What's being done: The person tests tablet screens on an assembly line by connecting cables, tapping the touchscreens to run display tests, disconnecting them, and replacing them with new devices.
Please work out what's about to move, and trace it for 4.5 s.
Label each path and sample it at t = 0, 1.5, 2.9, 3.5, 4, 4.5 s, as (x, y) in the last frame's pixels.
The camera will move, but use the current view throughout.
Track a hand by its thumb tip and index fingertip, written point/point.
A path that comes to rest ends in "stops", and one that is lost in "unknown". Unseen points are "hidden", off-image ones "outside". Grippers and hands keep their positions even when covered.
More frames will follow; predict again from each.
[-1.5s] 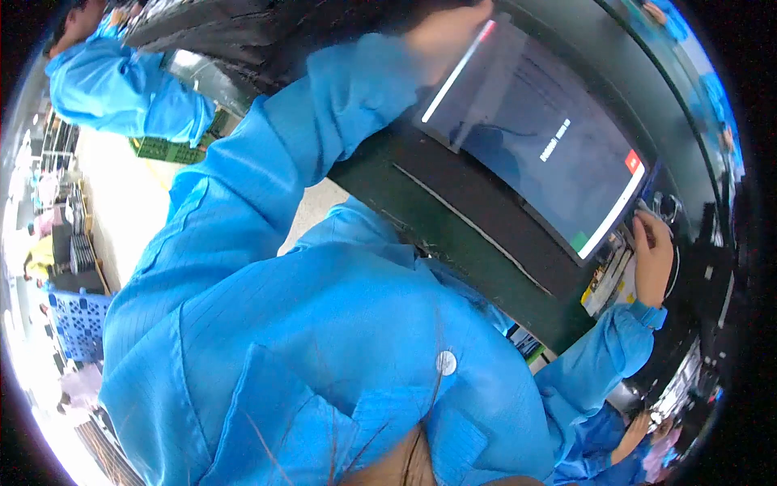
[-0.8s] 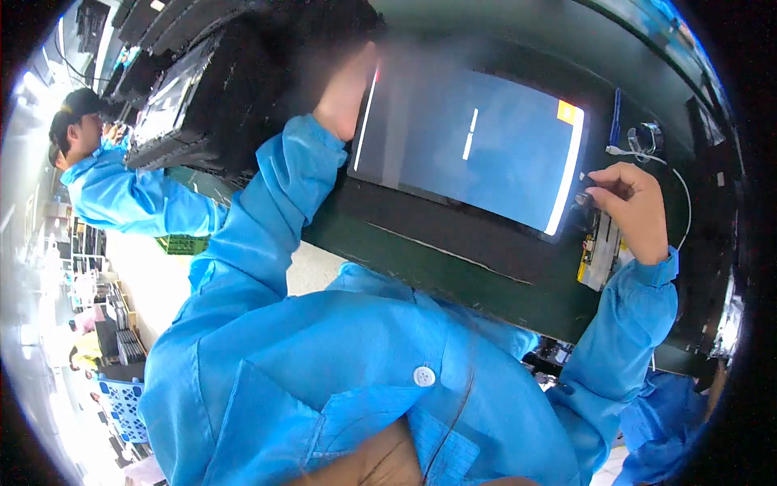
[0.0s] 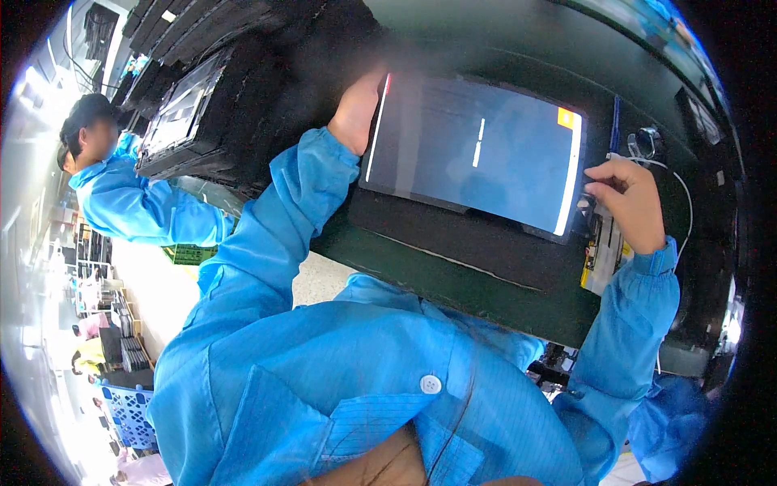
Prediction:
small metal plug: (588, 177) (604, 159) (585, 185) (594, 191) hidden hidden
left hand: (381, 64)/(419, 81) (395, 62)/(430, 83) (377, 69)/(415, 86) (388, 63)/(425, 84) (394, 61)/(435, 84) (398, 62)/(438, 86)
right hand: (594, 191)/(591, 177) (629, 207)/(635, 181) (592, 189)/(587, 190) (598, 199)/(596, 198) (688, 275)/(696, 266) (684, 264)/(695, 250)

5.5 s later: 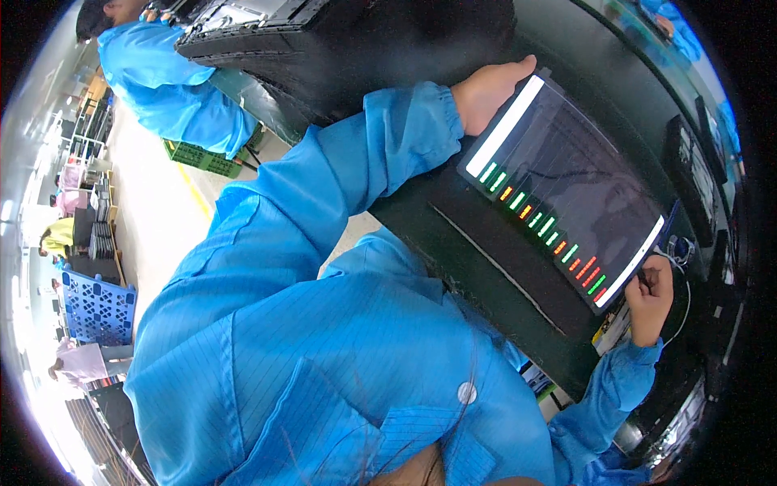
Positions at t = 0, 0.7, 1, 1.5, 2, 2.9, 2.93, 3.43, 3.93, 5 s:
white USB cable: (685, 279) (685, 279) (684, 283) (682, 291) (679, 299) (681, 300) (681, 300) (679, 296) (680, 297) (677, 280)
left hand: (526, 59)/(546, 94) (532, 60)/(549, 92) (529, 59)/(547, 90) (521, 58)/(540, 90) (512, 51)/(535, 88) (516, 52)/(545, 95) (517, 53)/(544, 93) (513, 52)/(538, 92) (518, 52)/(545, 95) (508, 55)/(524, 90)
right hand: (632, 276)/(640, 266) (593, 282)/(600, 286) (666, 262)/(674, 248) (662, 263)/(665, 254) (633, 279)/(635, 269) (628, 275)/(634, 265) (628, 276)/(634, 264) (625, 275)/(633, 262) (625, 274)/(633, 265) (652, 293)/(651, 289)

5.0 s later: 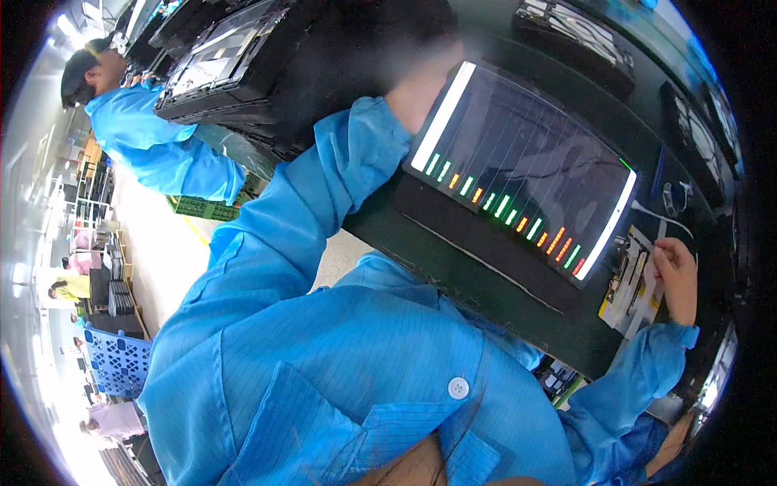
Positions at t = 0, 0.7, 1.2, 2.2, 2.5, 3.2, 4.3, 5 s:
tablet screen assembly: (526, 166) (530, 166) (530, 167) (534, 168) (534, 168) (539, 169) (537, 161) (493, 273)
white USB cable: (674, 222) (674, 222) (674, 222) (674, 222) (674, 222) (674, 222) (669, 230) (671, 249)
yellow and white test battery with flex cable: (631, 287) (634, 288) (627, 297) (627, 295) (617, 290) (619, 289) (631, 306) (631, 306)
left hand: (451, 52)/(476, 82) (461, 49)/(491, 79) (468, 50)/(495, 77) (471, 50)/(502, 73) (470, 49)/(502, 72) (476, 51)/(494, 72) (499, 80)/(505, 66) (456, 268)/(481, 269)
right hand: (658, 250)/(656, 247) (659, 249)/(659, 246) (636, 270)/(645, 265) (650, 261)/(656, 248) (619, 279)/(638, 245) (627, 272)/(638, 272) (681, 245)/(678, 247) (641, 274)/(657, 229)

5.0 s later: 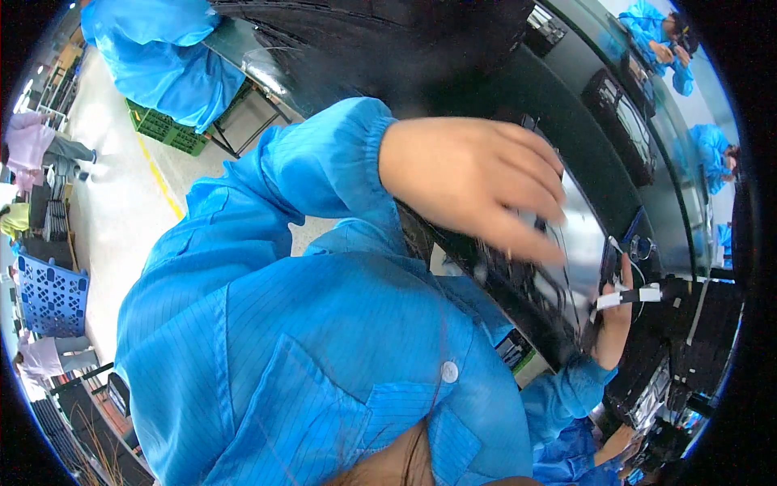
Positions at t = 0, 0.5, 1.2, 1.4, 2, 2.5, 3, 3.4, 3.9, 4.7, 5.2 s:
tablet screen assembly: (552, 249) (534, 218) (533, 217) (532, 221) (527, 215) (529, 216) (547, 212) (619, 108) (650, 134) (640, 129) (640, 129)
black foam pad: hidden hidden hidden hidden hidden hidden (534, 249) (615, 143) (641, 146) hidden hidden
blue pen: (631, 228) (631, 228) (667, 228) (678, 315) (603, 324) (603, 327) (638, 307) (628, 251) (627, 209) stops
left hand: (521, 239)/(544, 244) (471, 149)/(494, 136) (474, 176)/(469, 152) (474, 176)/(468, 149) (472, 171)/(469, 147) (471, 168)/(472, 150) (495, 152)/(502, 138) (568, 67)/(577, 71) (630, 109)/(628, 103) (674, 279)/(685, 272) outside
right hand: (607, 288)/(623, 259) (642, 238)/(650, 226) (669, 252)/(666, 230) (691, 325)/(676, 304) (584, 287)/(587, 301) (580, 290)/(584, 309) (627, 266)/(622, 274) (638, 236)/(642, 220) (648, 241)/(660, 234) (649, 233)/(667, 226) (459, 4)/(494, 3)

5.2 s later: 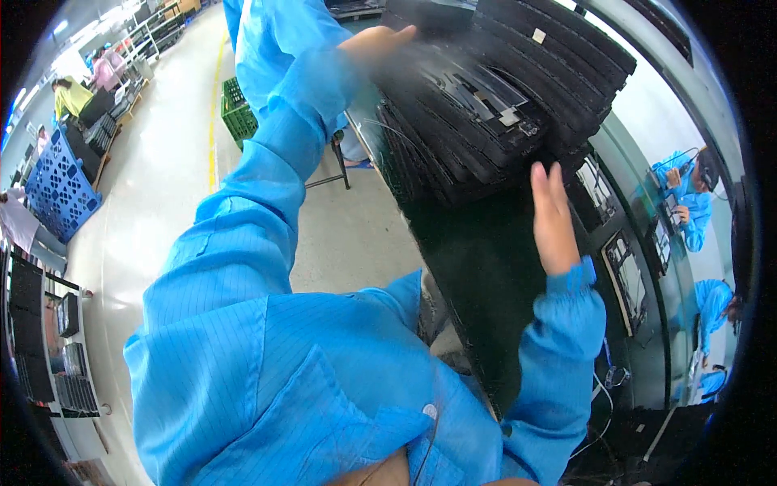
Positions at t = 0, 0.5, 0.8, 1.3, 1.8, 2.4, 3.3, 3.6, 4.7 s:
tablet screen assembly: (467, 87) (520, 102) (552, 259) (532, 337) (521, 341) (515, 334) (518, 327) (516, 323) (521, 299)
black foam pad: hidden (506, 135) (538, 259) (527, 332) hidden hidden (565, 303) stops
left hand: (412, 34)/(395, 45) (395, 5)/(424, 32) (496, 189)/(521, 186) (505, 269)/(513, 266) (496, 284)/(529, 287) (490, 325)/(497, 326) (530, 281)/(530, 273) (523, 268)/(510, 253) (557, 393)/(563, 381)
right hand: (535, 168)/(556, 166) (564, 193)/(586, 174) (584, 384)/(591, 356) (554, 421)/(566, 412) (557, 415)/(565, 395) (522, 388)/(542, 354) (595, 409)/(603, 408) (564, 401)/(577, 389) (570, 407)/(569, 398)

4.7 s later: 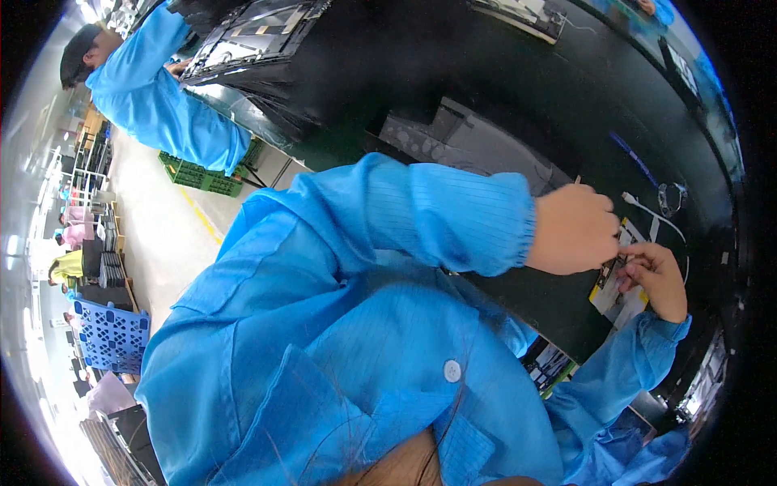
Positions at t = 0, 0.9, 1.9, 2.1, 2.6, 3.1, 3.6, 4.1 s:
tablet screen assembly: (480, 164) (480, 164) (480, 164) (498, 183) (502, 206) (490, 181) stops
yellow and white test battery with flex cable: (617, 282) (615, 279) (613, 293) (618, 289) (625, 294) stops
left hand: (597, 264)/(598, 244) (599, 252)/(597, 244) (603, 259)/(601, 240) (587, 179)/(599, 140) (583, 203)/(587, 166) (611, 244)/(610, 229) (601, 237)/(598, 229) (597, 237)/(594, 227)
right hand: (630, 268)/(625, 256) (623, 259)/(627, 259) (620, 248)/(628, 250) (622, 226)/(626, 208) (629, 234)/(628, 220) stops

